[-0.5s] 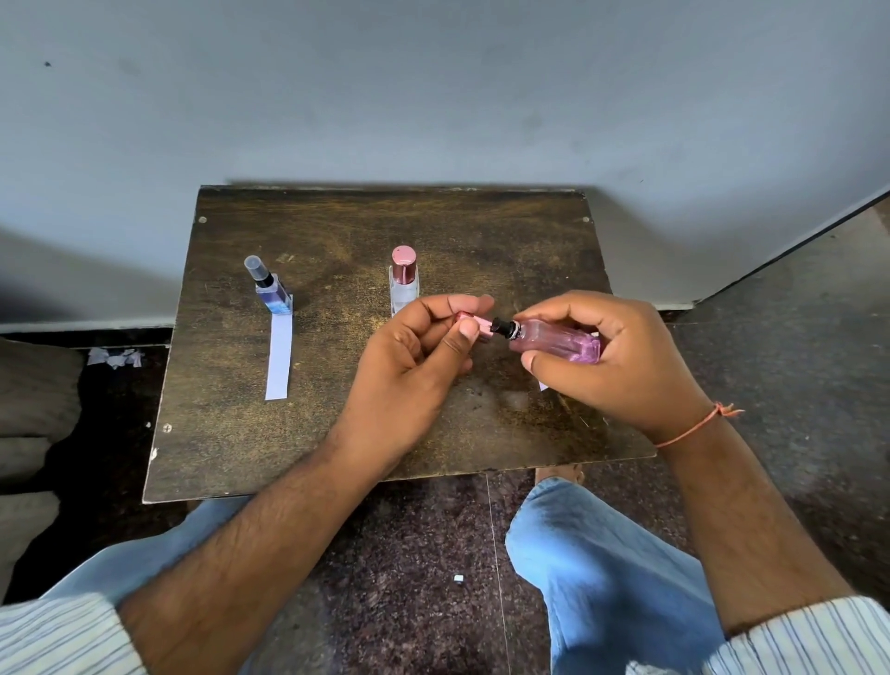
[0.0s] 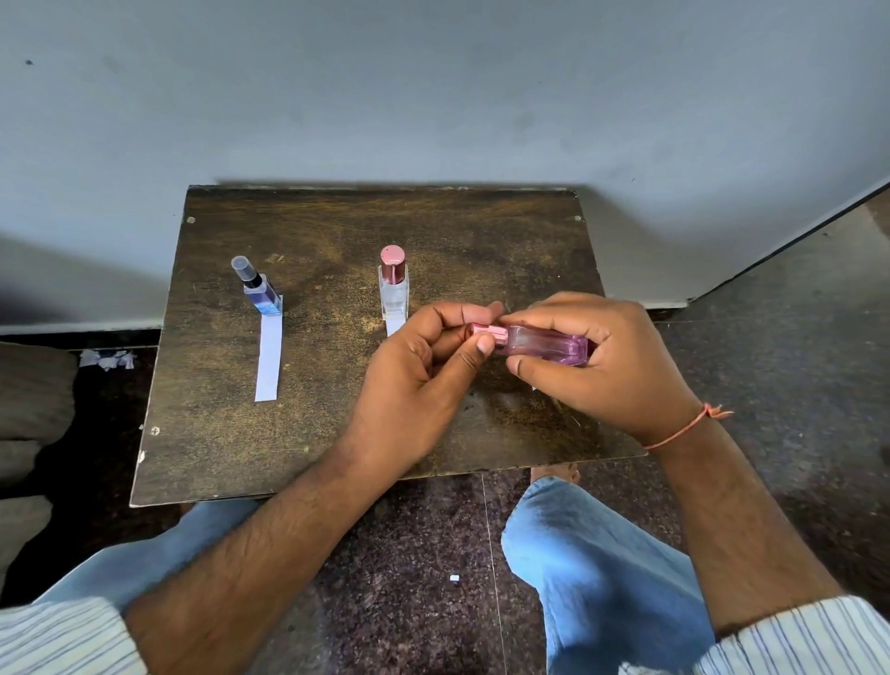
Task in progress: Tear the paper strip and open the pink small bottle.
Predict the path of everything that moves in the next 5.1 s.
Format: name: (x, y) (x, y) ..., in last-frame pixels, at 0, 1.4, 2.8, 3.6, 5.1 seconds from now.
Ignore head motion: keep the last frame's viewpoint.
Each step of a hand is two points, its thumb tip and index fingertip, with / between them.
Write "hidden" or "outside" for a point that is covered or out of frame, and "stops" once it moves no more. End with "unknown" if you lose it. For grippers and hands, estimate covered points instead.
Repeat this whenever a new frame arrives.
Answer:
pink perfume bottle: (548, 345) (566, 296) (544, 279) (542, 285) (546, 289)
metallic pink bottle cap: (488, 335) (550, 270) (571, 252) (559, 250) (566, 260)
left hand: (480, 344)/(487, 320) (541, 399)/(533, 345) (547, 403)/(553, 340) (547, 401)/(554, 339) (530, 407)/(543, 353)
right hand: (514, 356)/(502, 319) (532, 304)/(553, 293) (551, 284)/(548, 245) (553, 287)/(552, 231) (608, 363)/(592, 315)

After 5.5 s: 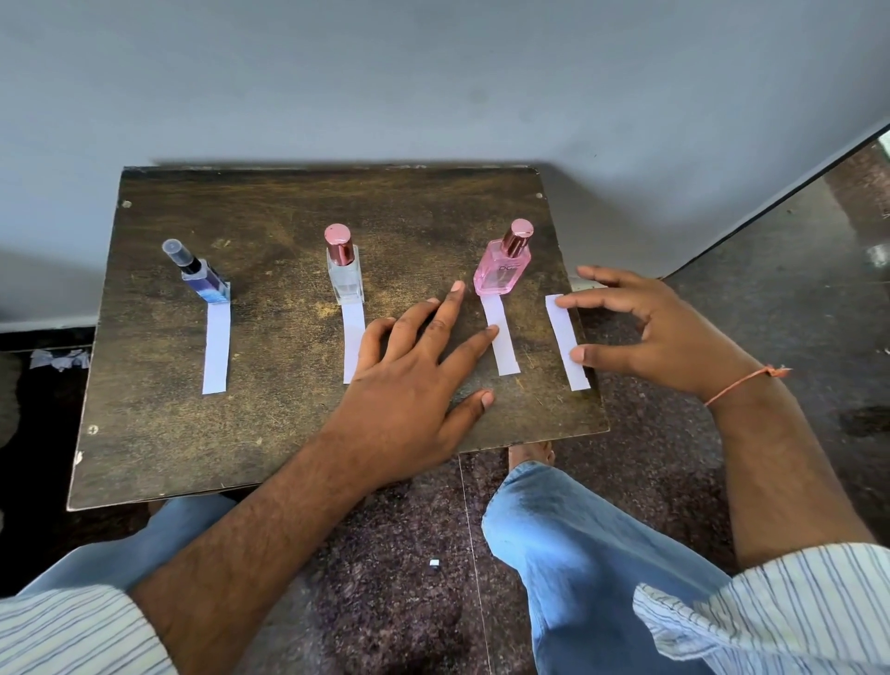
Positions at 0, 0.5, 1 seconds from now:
left hand: (489, 392)/(491, 320) (488, 389)/(488, 318) (473, 415)/(478, 331)
right hand: (570, 357)/(554, 296) (588, 292)/(573, 253) (493, 395)/(522, 315)

